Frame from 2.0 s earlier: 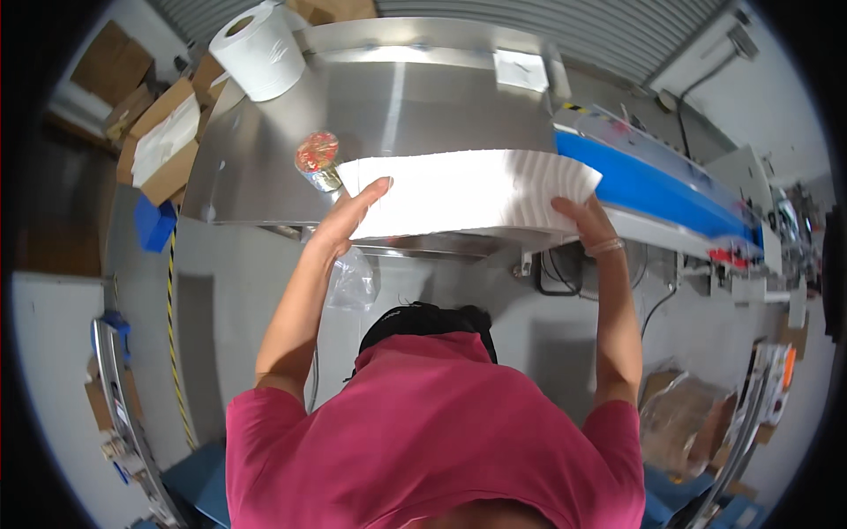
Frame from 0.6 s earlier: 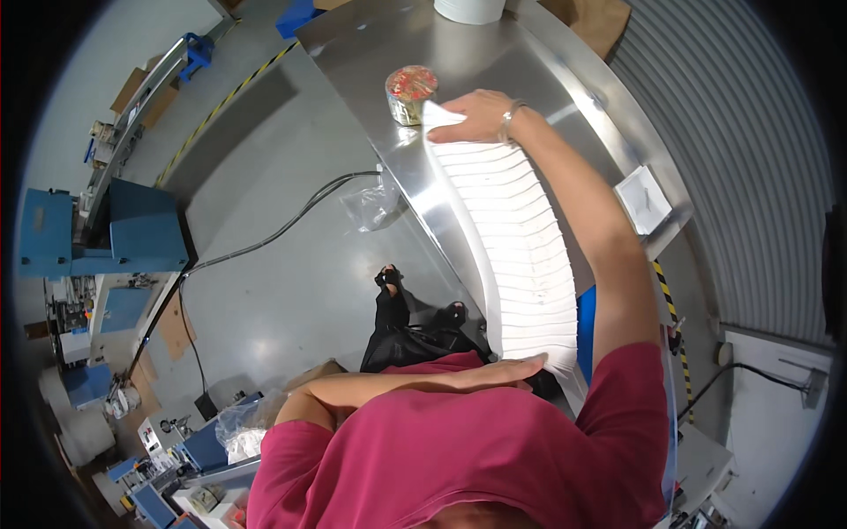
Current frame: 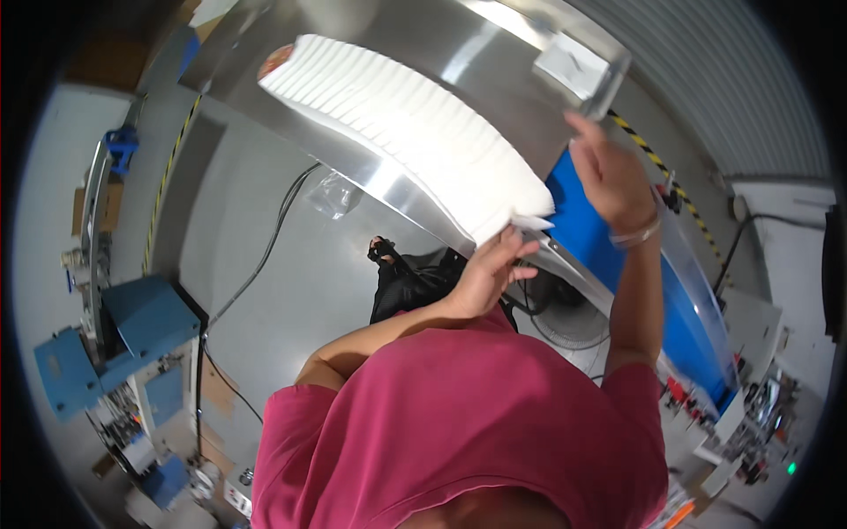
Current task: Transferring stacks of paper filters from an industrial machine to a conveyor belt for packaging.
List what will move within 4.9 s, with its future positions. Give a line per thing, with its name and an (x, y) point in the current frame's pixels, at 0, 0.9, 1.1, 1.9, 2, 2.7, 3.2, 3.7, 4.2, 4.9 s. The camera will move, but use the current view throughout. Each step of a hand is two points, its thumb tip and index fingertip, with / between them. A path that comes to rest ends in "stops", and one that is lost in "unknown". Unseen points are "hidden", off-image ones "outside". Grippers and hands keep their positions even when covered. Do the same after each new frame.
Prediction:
long row of white paper filters: (417, 132) (427, 142) (430, 142) (431, 132) (437, 137) (447, 143) (433, 139) (429, 126) (427, 125) (438, 133)
small stack of white paper filters: hidden (534, 240) (542, 238) (566, 234) (588, 223) (687, 315) (687, 315) (687, 315) (687, 315) hidden
small stack of white paper filters: hidden hidden hidden hidden hidden hidden (590, 262) (603, 265) (602, 258) (617, 229)
left hand: (514, 232)/(526, 215) (503, 227)/(520, 193) (498, 224)/(521, 201) (491, 226)/(512, 206) (487, 222)/(508, 203) (494, 213)/(515, 190) (489, 211)/(511, 186) (487, 213)/(514, 201) (485, 212)/(508, 199) (487, 204)/(501, 182)
right hand: (568, 159)/(567, 119) (524, 225)/(538, 191) (521, 227)/(543, 191) (566, 211)/(569, 202) (601, 208)/(601, 212) (568, 232)/(594, 212) (533, 211)/(551, 191) (527, 210)/(542, 179) (523, 211)/(536, 180) (610, 210)/(611, 214)

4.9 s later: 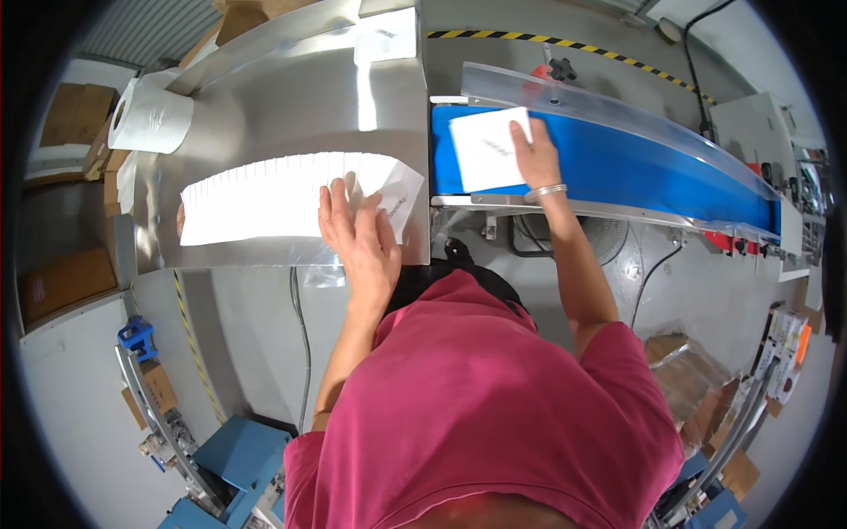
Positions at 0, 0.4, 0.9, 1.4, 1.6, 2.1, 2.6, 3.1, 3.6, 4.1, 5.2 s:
long row of white paper filters: (298, 198) (300, 199) (292, 197) (285, 197) (287, 198) (283, 199) (270, 199) (270, 201) (272, 200) (259, 200) (247, 203)
small stack of white paper filters: (491, 149) (592, 148) (729, 199) (729, 199) (729, 199) (729, 199) hidden hidden hidden hidden hidden
small stack of white paper filters: hidden hidden (413, 196) (575, 149) (622, 158) (622, 158) (622, 158) (622, 158) hidden hidden hidden
small stack of white paper filters: hidden hidden hidden hidden hidden (520, 143) (742, 222) (742, 222) (742, 222) (742, 222) hidden
small stack of white paper filters: hidden hidden hidden hidden hidden hidden (403, 187) (572, 153) (572, 153) (572, 153) hidden
small stack of white paper filters: hidden hidden hidden hidden hidden hidden hidden (381, 185) (480, 143) (739, 216) (739, 216)
small stack of white paper filters: hidden hidden hidden hidden hidden hidden hidden hidden hidden (338, 195) (679, 182)
left hand: (381, 215)/(374, 191) (374, 214)/(369, 184) (381, 217)/(383, 196) (368, 207)/(367, 184) (369, 211)/(373, 189) (355, 205)/(353, 180) (360, 205)/(351, 179) (351, 209)/(356, 186) (335, 198)/(328, 178) (341, 207)/(342, 186) (320, 199)/(315, 185)
right hand: (513, 126)/(522, 127) (604, 136)/(635, 130) (422, 197)/(411, 165) (554, 134)/(581, 115) (436, 181)/(430, 140) (540, 126)/(565, 123) (420, 172)/(422, 151) (440, 172)/(437, 125) (500, 116)/(519, 120) (382, 193)/(365, 151) (388, 173)/(388, 153)

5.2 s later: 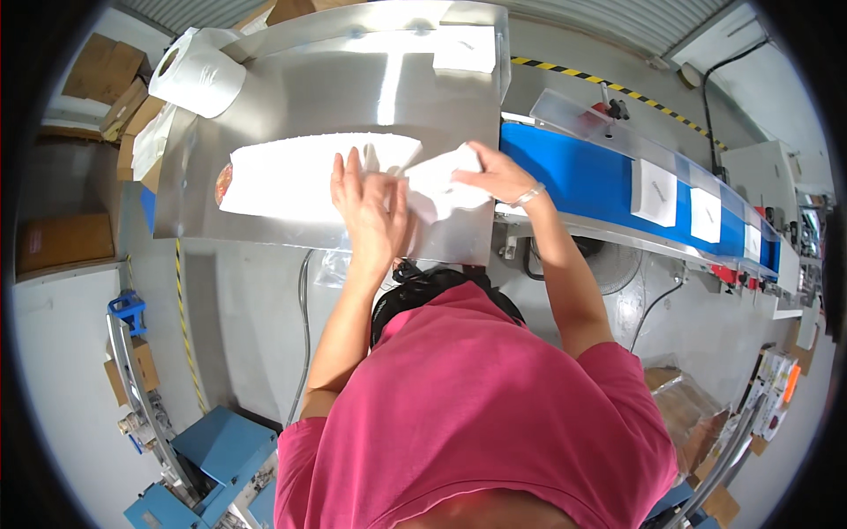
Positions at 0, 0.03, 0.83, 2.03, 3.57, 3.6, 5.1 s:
long row of white paper filters: (315, 176) (312, 176) (306, 175) (309, 176) (294, 172) stops
small stack of white paper filters: (443, 183) (451, 178) (647, 192) (647, 192) hidden hidden hidden
small stack of white paper filters: hidden hidden (429, 172) (745, 231) (745, 231) (745, 231) hidden
small stack of white paper filters: hidden hidden hidden (446, 167) (703, 210) (703, 210) hidden
small stack of white paper filters: hidden hidden hidden hidden (320, 154) (325, 152) (700, 207)
left hand: (394, 187)/(392, 171) (390, 186)/(387, 168) (383, 185)/(377, 171) (362, 181)/(353, 163) (357, 184)/(355, 170) (358, 184)/(355, 171) (326, 183)/(328, 164)
right hand: (455, 175)/(453, 157) (470, 165)/(472, 152) (448, 171)/(450, 149) (471, 157)/(477, 146) (398, 179)/(391, 145) (395, 180)/(386, 148) (525, 138)/(551, 113)

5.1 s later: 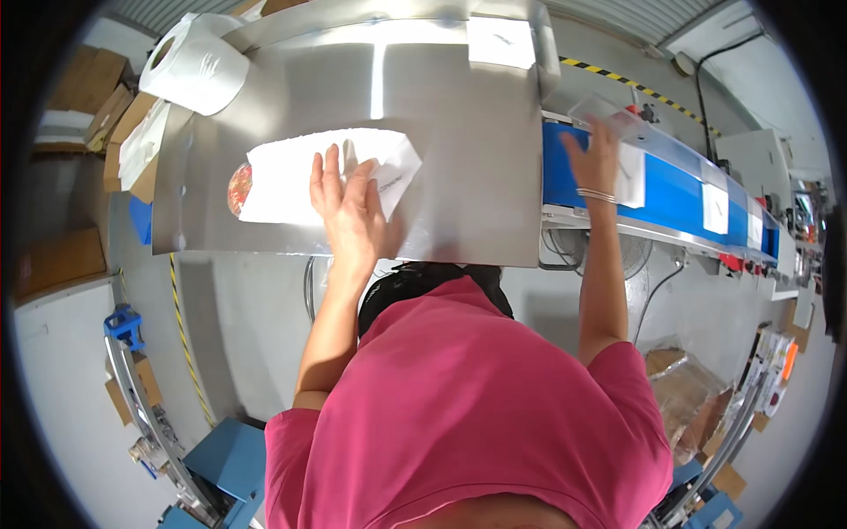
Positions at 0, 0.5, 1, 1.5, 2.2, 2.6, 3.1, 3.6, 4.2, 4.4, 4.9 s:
long row of white paper filters: (324, 176) (315, 175) (314, 176) (309, 177) stops
small stack of white paper filters: hidden (459, 162) (734, 225) (734, 225) (734, 225) (734, 225) (734, 225) (734, 225) hidden hidden hidden
small stack of white paper filters: hidden hidden (388, 166) (464, 168) (727, 216) (727, 216) (727, 216) (727, 216) (727, 216) (727, 216) hidden
small stack of white paper filters: hidden hidden hidden hidden (374, 167) (481, 158) (629, 171) stops
small stack of white paper filters: hidden hidden hidden hidden hidden hidden hidden hidden (373, 170) (471, 160) (630, 169)
left hand: (368, 185)/(371, 163) (357, 182)/(347, 161) (359, 192)/(363, 171) (340, 183)/(332, 161) (351, 187)/(355, 168) (331, 181)/(321, 157) (333, 189)/(340, 170) (330, 193)/(332, 173) (338, 187)/(326, 176) (314, 178)/(303, 160) (319, 187)/(322, 166)
right hand: (563, 137)/(587, 112) (455, 148)/(457, 131) (509, 152)/(524, 112) (479, 136)/(485, 124) (389, 172)/(373, 133) (497, 132)/(507, 116) (483, 148)/(489, 110) (382, 174)/(375, 138) (387, 178)/(384, 150) (485, 138)/(498, 130) (532, 125)/(555, 103)

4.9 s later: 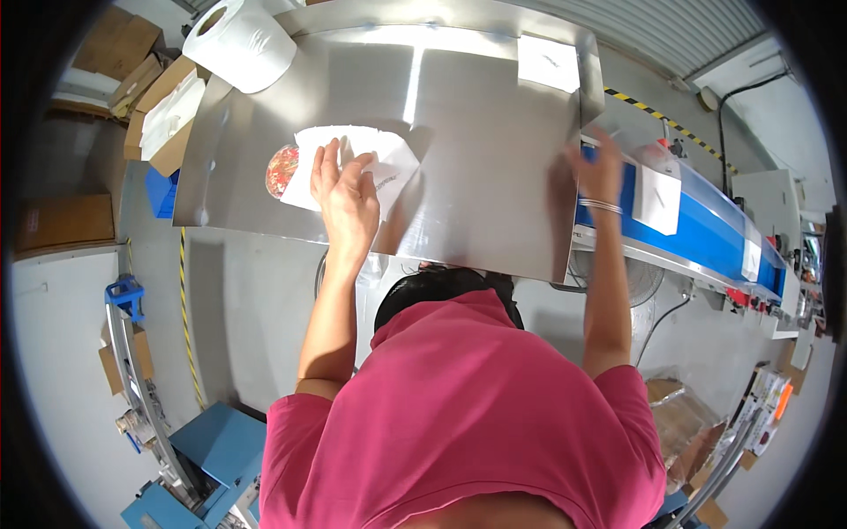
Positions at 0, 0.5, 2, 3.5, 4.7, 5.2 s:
long row of white paper filters: (349, 167) (334, 158) (337, 165) (337, 162) (551, 183) (612, 215)
small stack of white paper filters: hidden (409, 171) (757, 258) hidden hidden hidden
small stack of white paper filters: hidden hidden (562, 172) (768, 273) hidden hidden
small stack of white paper filters: hidden hidden hidden hidden (667, 204) (764, 274)
left hand: (364, 179)/(370, 158) (360, 171)/(341, 147) (329, 179)/(327, 156) (326, 175)/(325, 153) (517, 188)/(523, 170) (601, 191)/(601, 182)
right hand: (570, 146)/(593, 128) (421, 168)/(426, 144) (577, 160)/(590, 161) (589, 153)/(610, 137) (666, 191)/(689, 187) (639, 195)/(609, 185)

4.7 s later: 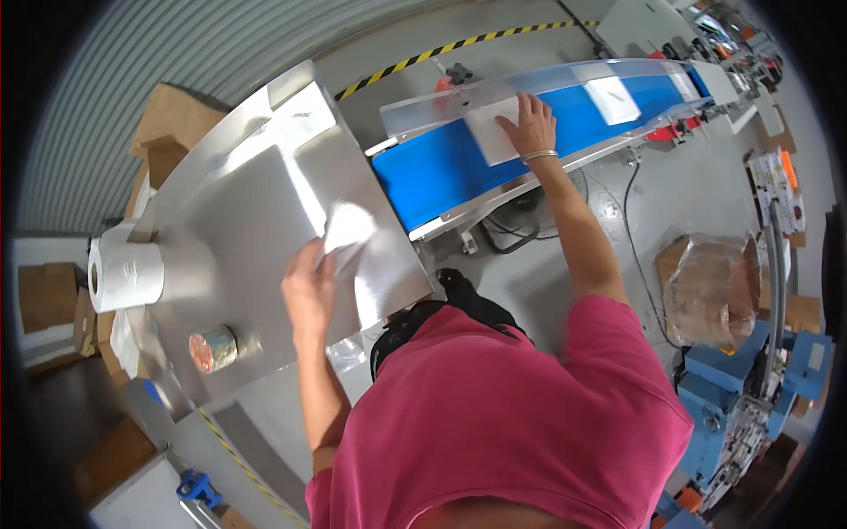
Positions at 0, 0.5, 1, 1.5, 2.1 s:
long row of white paper filters: (347, 231) (429, 203) (483, 157) (544, 121) (544, 121)
small stack of white paper filters: (500, 130) (658, 103) (658, 103) (658, 103) hidden
left hand: (327, 256)/(321, 240) (403, 192)/(401, 182) (454, 158)/(449, 154) (426, 202)/(427, 200) (420, 236)/(421, 226)
right hand: (497, 115)/(516, 91) (442, 161)/(420, 171) (500, 136)/(497, 136) (591, 106)/(611, 103) (433, 343)/(432, 341)

